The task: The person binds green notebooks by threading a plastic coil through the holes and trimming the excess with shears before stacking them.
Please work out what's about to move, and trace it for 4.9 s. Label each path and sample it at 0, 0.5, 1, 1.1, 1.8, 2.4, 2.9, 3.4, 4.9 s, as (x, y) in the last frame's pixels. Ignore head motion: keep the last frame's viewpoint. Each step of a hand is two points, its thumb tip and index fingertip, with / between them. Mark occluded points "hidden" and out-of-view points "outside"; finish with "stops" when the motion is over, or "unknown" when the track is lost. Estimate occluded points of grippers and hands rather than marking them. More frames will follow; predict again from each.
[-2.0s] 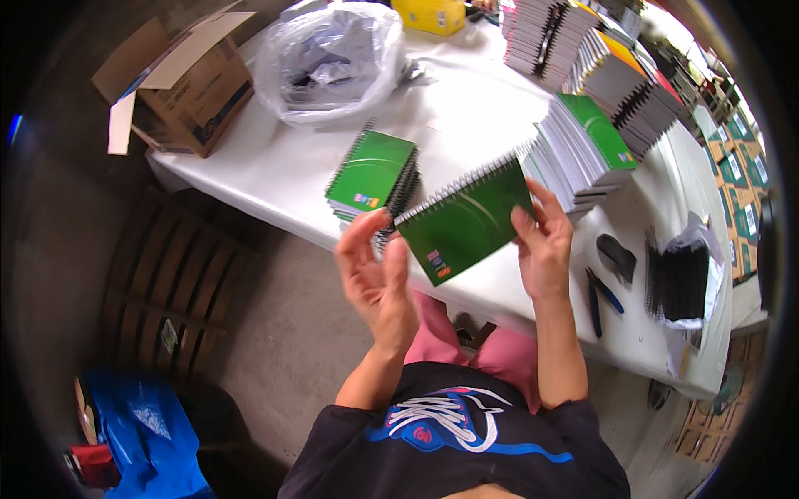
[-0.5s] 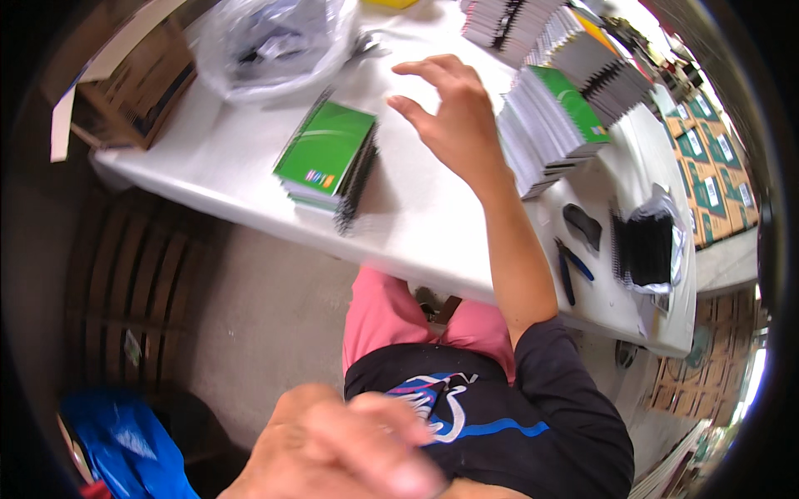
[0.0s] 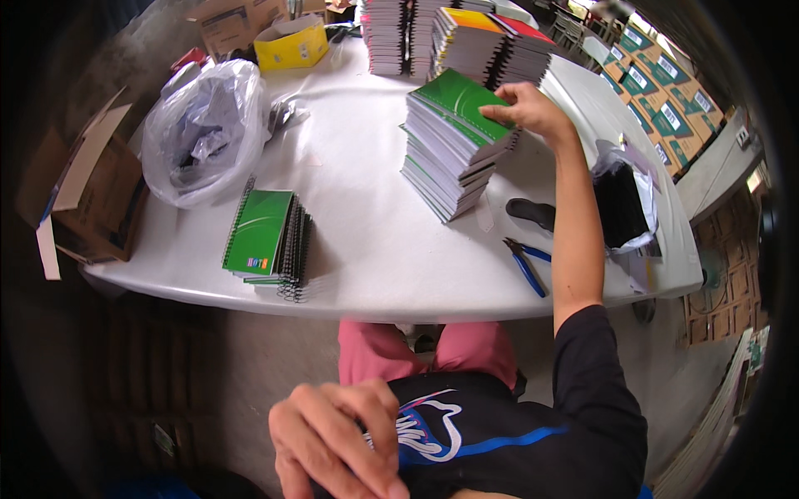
green notebook: (462, 105) (415, 226) (423, 264) (423, 267) (422, 269) (423, 268) (434, 269) (439, 270) (454, 270)
black plastic coil: hidden hidden (572, 189) (580, 188) (504, 259) (498, 274) (506, 281) (513, 284) (477, 266)
dark gray rubber pad: (531, 213) (531, 213) (531, 213) (531, 213) (531, 213) (531, 213) (535, 207) (512, 278) (445, 250)
left hand: outside (415, 235)/(412, 219) (471, 275)/(442, 255) (472, 272)/(440, 256) (466, 270)/(437, 259) (472, 276)/(439, 255) (471, 280)/(433, 257) (471, 281)/(433, 260) (467, 277)/(406, 230)
right hand: (477, 110)/(487, 109) (495, 235)/(503, 204) (583, 203)/(583, 196) (588, 201)/(587, 191) (497, 260)/(490, 243) (483, 270)/(479, 258) (550, 224)/(542, 203) (498, 262)/(491, 256) (457, 244)/(445, 234)

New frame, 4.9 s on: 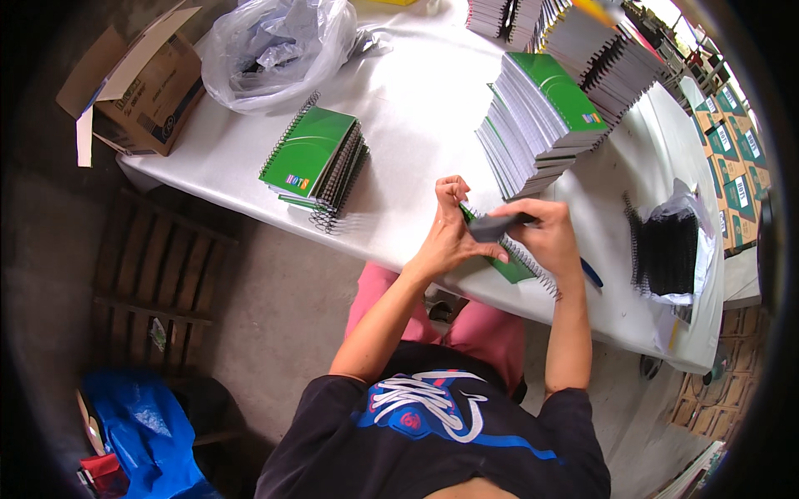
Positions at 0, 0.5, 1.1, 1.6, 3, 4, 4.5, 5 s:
green notebook: (498, 249) (502, 247) (506, 216) (500, 207) (331, 130) (319, 148) (305, 149) (305, 149)
green notebook: (558, 91) (558, 91) (558, 91) (558, 91) (558, 91) (558, 91) (553, 89) (535, 125)
black plastic coil: (523, 254) (511, 237) (513, 215) (510, 213) (356, 153) (346, 153) (333, 158) (333, 158)
blue-handled shears: (587, 271) (587, 271) (538, 267) (513, 300) (580, 274) stops
dark gray rubber pad: (497, 226) (603, 229) (610, 223) stops
left hand: (508, 262)/(462, 191) (486, 225)/(482, 208) (491, 236)/(486, 220) (485, 239)/(485, 227) (257, 159)/(255, 145) (260, 179)/(282, 155) (221, 235)/(214, 220) (459, 197)/(433, 148)
right hand: (510, 224)/(501, 210) (603, 252)/(621, 224) (517, 289)/(526, 256) (528, 294)/(495, 276) (335, 106)/(350, 77) (361, 89)/(335, 111) (565, 90)/(587, 82) (552, 159)/(585, 143)

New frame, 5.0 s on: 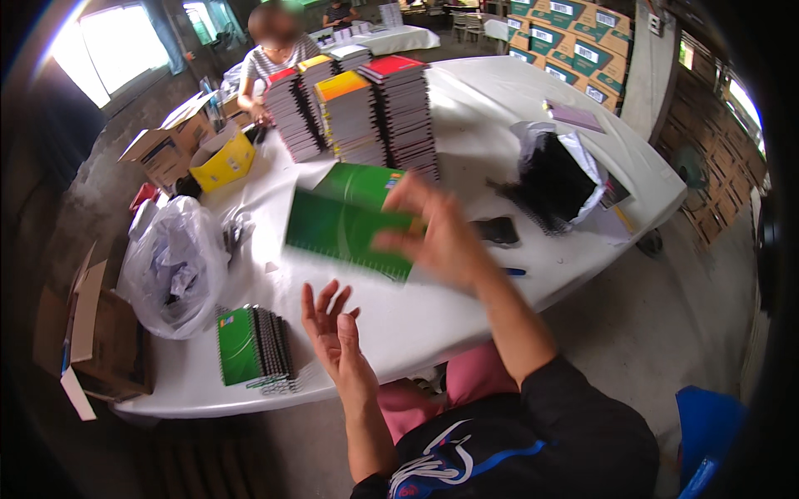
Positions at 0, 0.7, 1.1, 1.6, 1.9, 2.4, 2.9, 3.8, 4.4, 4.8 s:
green notebook: (350, 232) (386, 325) (384, 328) (387, 325) (388, 322) (388, 323) (405, 319) (403, 325) (400, 327) (401, 331)
black plastic coil: hidden (506, 195) (524, 212) (451, 292) (459, 298) (461, 307) (475, 311) (467, 328) (440, 323) (428, 329)
dark gray rubber pad: (494, 231) (494, 231) (494, 231) (494, 231) (494, 231) (494, 231) (490, 194) (436, 301) (414, 298) (402, 307)
left hand: (341, 315)/(308, 294) (417, 317)/(386, 316) (415, 313)/(386, 318) (424, 314)/(398, 318) (428, 313)/(397, 313) (430, 319)/(397, 310) (439, 319)/(398, 314) (435, 324)/(396, 316) (423, 328)/(377, 313) (416, 334)/(359, 300)
right hand: (381, 240)/(396, 206) (522, 201)/(515, 190) (502, 175)/(487, 159) (438, 300)/(429, 292) (437, 309)/(427, 300) (446, 308)/(435, 301) (491, 209)/(494, 178) (455, 296)/(432, 294) (435, 302)/(412, 292) (415, 309)/(393, 301)

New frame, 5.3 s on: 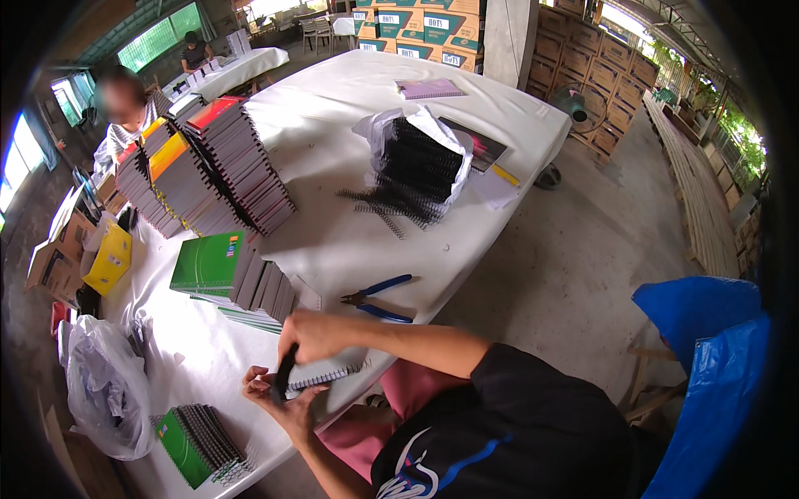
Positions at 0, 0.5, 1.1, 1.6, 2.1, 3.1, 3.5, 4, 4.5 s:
green notebook: (311, 383) (311, 370) (277, 365) (261, 369) (253, 372) (181, 450) (175, 456) stops
green notebook: (208, 262) (208, 262) (208, 262) (208, 262) (208, 262) (208, 262) (208, 262) (210, 251) (280, 336)
black plastic coil: (325, 377) (310, 362) (268, 354) (258, 370) (252, 368) (169, 463) stops
blue-handled shears: (377, 298) (377, 298) (348, 320) (280, 400) (309, 419) (371, 308) stops
dark gray rubber pad: (286, 369) (285, 297) (328, 268) stops
left hand: (323, 390)/(255, 379) (275, 382)/(264, 382) (270, 380)/(226, 387) (269, 389)/(211, 409) (273, 393)/(221, 417) (185, 486)/(174, 491) (188, 492)/(182, 495) (239, 379)/(216, 369) (260, 379)/(249, 359)
right hand: (294, 372)/(278, 370) (321, 282)/(299, 275) (352, 330)/(336, 309) (292, 405)/(270, 384) (306, 396)/(296, 403) (174, 439)/(155, 415) (180, 426)/(166, 416) (224, 248)/(233, 226) (296, 348)/(280, 308)

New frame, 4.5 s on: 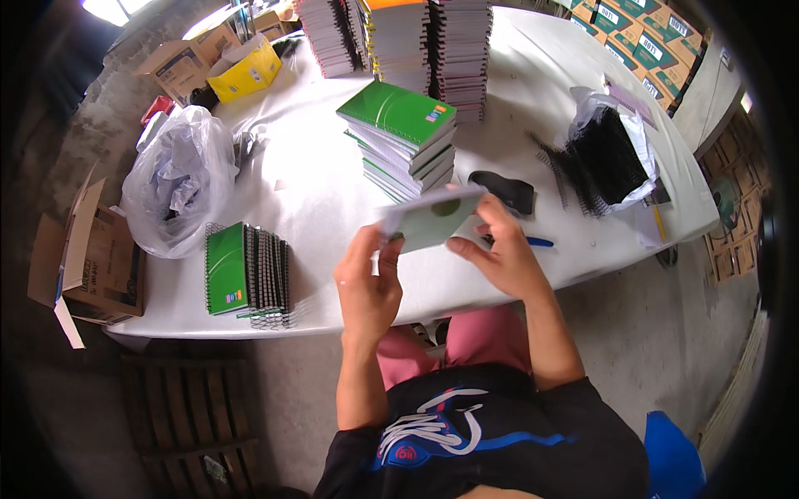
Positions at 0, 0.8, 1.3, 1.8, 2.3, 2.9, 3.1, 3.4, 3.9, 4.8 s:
green notebook: (432, 218) (405, 268) (406, 265) (407, 264) (405, 265) (405, 264) (404, 264) (406, 265) (418, 264) (413, 278)
white sheet of paper: hidden hidden hidden hidden hidden (414, 247) (415, 250) (423, 254) (438, 245) (642, 228)
left hand: (391, 244)/(396, 219) (447, 279)/(418, 251) (433, 283)/(420, 253) (429, 281)/(416, 259) (427, 283)/(413, 260) (428, 282)/(416, 261) (427, 282)/(416, 261) (427, 282)/(417, 261) (424, 278)/(412, 249) (445, 276)/(403, 263)
right hand: (450, 238)/(458, 194) (454, 254)/(445, 250) (452, 252)/(444, 246) (440, 264)/(439, 259) (442, 263)/(441, 257) (447, 267)/(442, 256) (451, 268)/(444, 258) (450, 253)/(449, 244) (463, 241)/(467, 237) (655, 231)/(654, 227)

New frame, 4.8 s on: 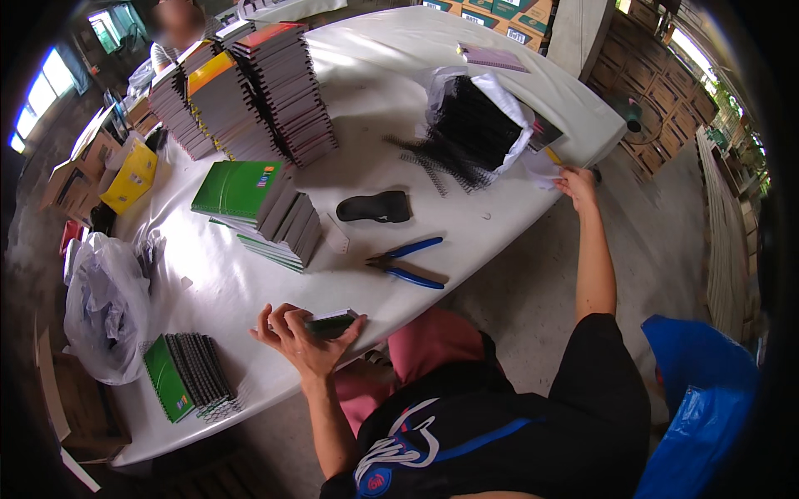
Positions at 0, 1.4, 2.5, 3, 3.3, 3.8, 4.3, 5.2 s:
green notebook: (325, 326) (312, 337) (321, 328) (321, 332) (322, 334) (310, 329) (327, 320) (322, 318)
black plastic coil: hidden (385, 243) (381, 308) (387, 307) (393, 316) (381, 317) (367, 304) (324, 303)
dark gray rubber pad: (373, 207) (373, 207) (373, 207) (381, 245) (365, 318) (340, 318) (324, 307) (327, 269)
white sheet of paper: (544, 172) (502, 193) stops
left hand: (351, 314)/(306, 319) (349, 313)/(322, 326) (355, 317)/(311, 316) (354, 326)/(314, 326) (356, 328)/(315, 327) (343, 322)/(276, 306) (346, 315)/(282, 305) (287, 318)/(277, 319)
right hand: (559, 169)/(557, 165) (376, 249)/(362, 245) (370, 277)/(348, 267) (375, 259)/(356, 253) (363, 290)/(348, 292) (352, 288)/(334, 290) (339, 281)/(318, 281) (396, 267)/(388, 224)

